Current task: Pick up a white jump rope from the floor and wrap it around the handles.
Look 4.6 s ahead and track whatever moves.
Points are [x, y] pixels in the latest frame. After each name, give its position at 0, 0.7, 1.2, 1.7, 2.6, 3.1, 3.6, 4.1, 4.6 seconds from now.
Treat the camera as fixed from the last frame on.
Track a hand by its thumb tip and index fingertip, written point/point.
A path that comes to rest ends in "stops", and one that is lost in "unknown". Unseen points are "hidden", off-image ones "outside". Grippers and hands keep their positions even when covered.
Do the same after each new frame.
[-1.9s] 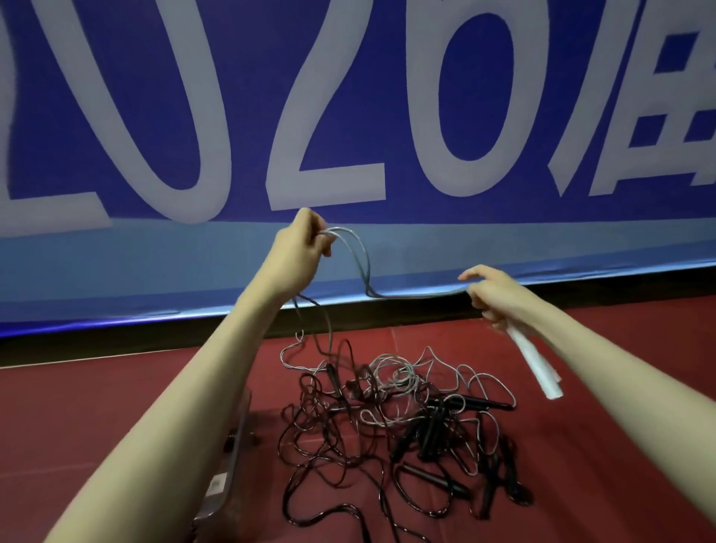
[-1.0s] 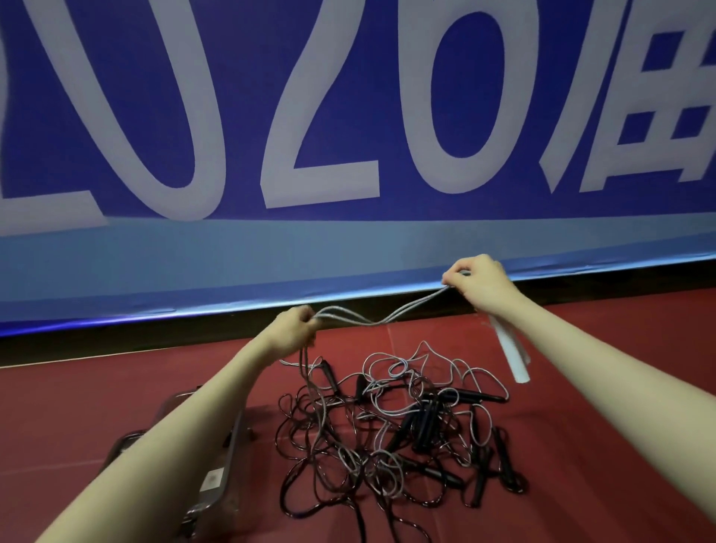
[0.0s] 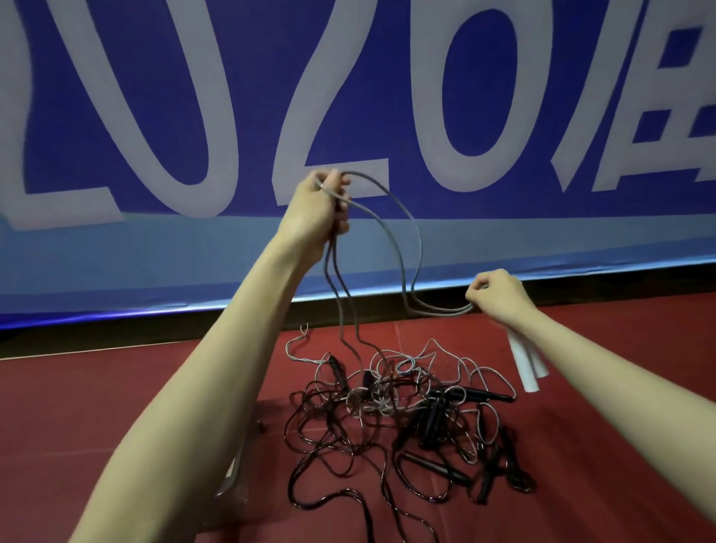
white-handled jump rope with gray cord: [522, 350] [535, 358] [509, 403] [470, 445] [468, 403] [497, 335] [514, 340] [514, 342] [491, 337]
left hand: [335, 169]/[347, 184] [346, 297]/[335, 295] [312, 415]/[311, 409] [325, 505]/[331, 482] [352, 321]/[349, 337] [327, 241]/[341, 254] [331, 233]/[346, 241] [328, 340]/[331, 319] [423, 289]/[433, 293]
right hand: [474, 295]/[471, 302] [478, 302]/[476, 313] [437, 355]/[446, 360] [422, 395]/[417, 402] [423, 349]/[422, 356] [456, 261]/[459, 282] [478, 261]/[496, 280] [471, 259]/[485, 276] [442, 254]/[457, 272]

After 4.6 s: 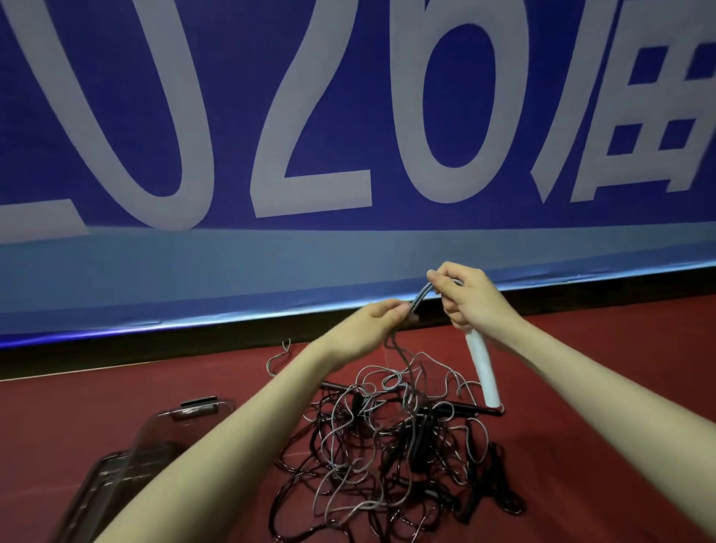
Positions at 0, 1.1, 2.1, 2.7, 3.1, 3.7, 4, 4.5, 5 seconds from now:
white-handled jump rope with gray cord: [480, 358] [440, 277] [452, 277] [392, 314] [383, 311] [369, 313] [370, 312] [358, 293] [376, 301]
left hand: [407, 309]/[418, 312] [375, 298]/[385, 322] [343, 311]/[341, 309] [371, 279]/[360, 297] [345, 280]/[342, 299] [343, 289]/[345, 304] [342, 291]/[333, 303] [326, 302]/[324, 308] [336, 303]/[340, 309]
right hand: [427, 271]/[443, 290] [431, 297]/[440, 311] [429, 297]/[437, 299] [396, 356]/[379, 326] [401, 349]/[385, 326] [385, 339]/[367, 310] [406, 341]/[371, 305] [394, 318]/[384, 251] [392, 304]/[385, 257]

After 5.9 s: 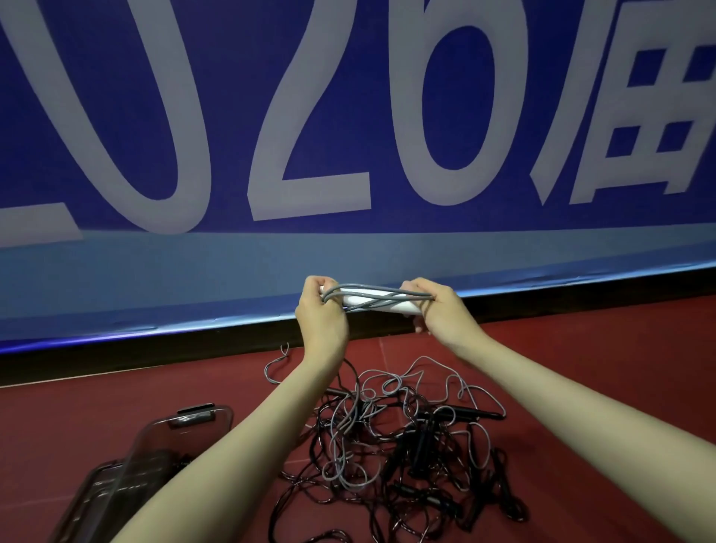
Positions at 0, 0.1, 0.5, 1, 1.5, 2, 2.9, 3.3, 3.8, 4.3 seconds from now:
white-handled jump rope with gray cord: [376, 298] [379, 300] [408, 297] [398, 316] [419, 311] [379, 356] [395, 294] [407, 309] [395, 349] [387, 370]
left hand: [325, 298]/[337, 294] [328, 295]/[342, 295] [367, 294]/[364, 310] [385, 348]/[378, 374] [462, 374]/[442, 372] [378, 306]/[369, 312] [407, 313]/[424, 332] [431, 326]/[416, 330] [410, 341]/[395, 337] [409, 353]/[384, 361]
right hand: [405, 286]/[403, 304] [409, 284]/[411, 308] [452, 282]/[446, 292] [423, 278]/[433, 296] [453, 276]/[470, 300] [399, 315]/[411, 332] [429, 259]/[441, 287] [428, 269]/[442, 293] [402, 305]/[416, 324] [404, 335]/[401, 341]

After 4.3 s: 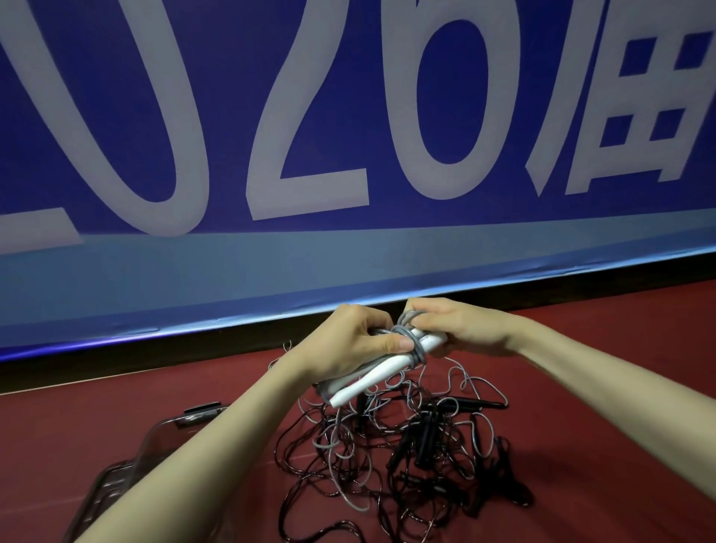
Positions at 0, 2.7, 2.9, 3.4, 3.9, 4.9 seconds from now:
white-handled jump rope with gray cord: [392, 360] [416, 282] [413, 295] [428, 319] [402, 345] [413, 353]
left hand: [412, 343]/[389, 351] [396, 300]/[404, 318] [402, 326]/[419, 341] [431, 334]/[410, 334] [399, 345]/[398, 347] [417, 336]/[417, 343]
right hand: [407, 326]/[403, 332] [441, 255]/[433, 266] [448, 252]/[443, 276] [433, 281]/[445, 297] [414, 295]/[417, 313] [421, 292]/[429, 304]

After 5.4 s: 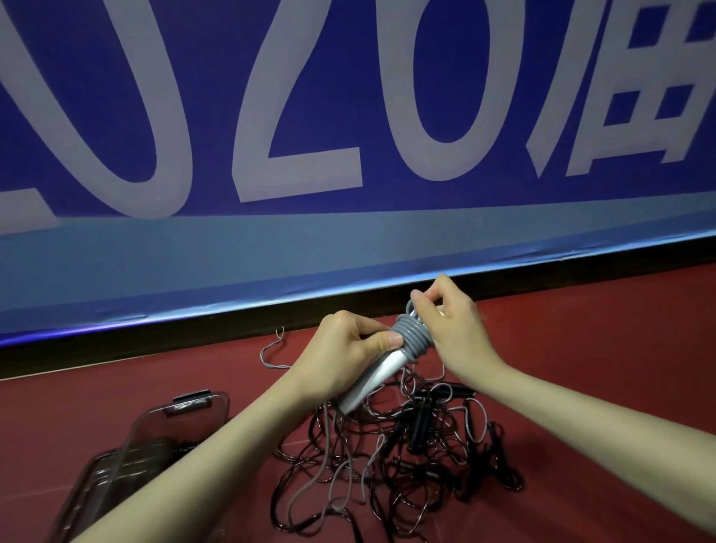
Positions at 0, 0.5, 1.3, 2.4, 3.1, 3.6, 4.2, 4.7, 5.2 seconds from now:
white-handled jump rope with gray cord: [403, 346] [398, 363] [411, 294] [398, 342] [411, 290] [430, 286] [410, 305] [405, 302] [413, 298]
left hand: [400, 333]/[401, 349] [411, 351]/[381, 370] [410, 328]/[421, 361] [387, 345]/[374, 352] [414, 329]/[428, 360] [436, 300]/[407, 301] [401, 313]/[377, 303] [386, 275]/[381, 312] [383, 275]/[382, 305]
right hand: [411, 292]/[421, 311] [392, 306]/[409, 345] [436, 265]/[444, 285] [400, 282]/[428, 318] [441, 265]/[447, 281] [463, 238]/[476, 278] [430, 245]/[457, 285] [421, 250]/[415, 280] [440, 272]/[447, 289]

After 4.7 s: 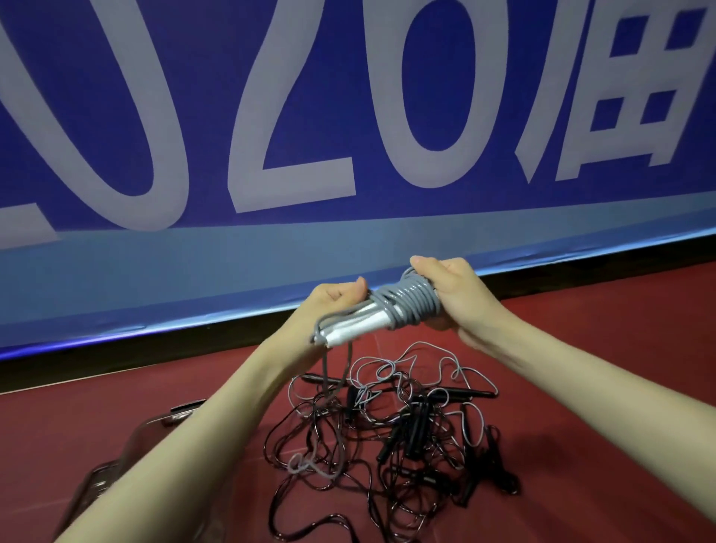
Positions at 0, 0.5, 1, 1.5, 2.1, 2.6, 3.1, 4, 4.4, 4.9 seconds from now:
white-handled jump rope with gray cord: [392, 308] [401, 304] [415, 312] [418, 334] [407, 297] [394, 279] [379, 276] [400, 278] [409, 313] [400, 314]
left hand: [373, 282]/[368, 318] [371, 282]/[371, 311] [412, 349]/[401, 364] [407, 329]/[384, 330] [387, 286]/[381, 286] [355, 249]/[383, 279] [349, 246]/[383, 264] [392, 283]/[405, 319] [404, 329]/[376, 332] [375, 314]/[365, 342]
right hand: [407, 257]/[402, 287] [428, 278]/[434, 294] [452, 279]/[458, 303] [427, 289]/[441, 323] [426, 284]/[438, 297] [443, 236]/[436, 272] [436, 230]/[427, 273] [435, 231]/[446, 266] [422, 264]/[441, 292] [403, 264]/[407, 298]

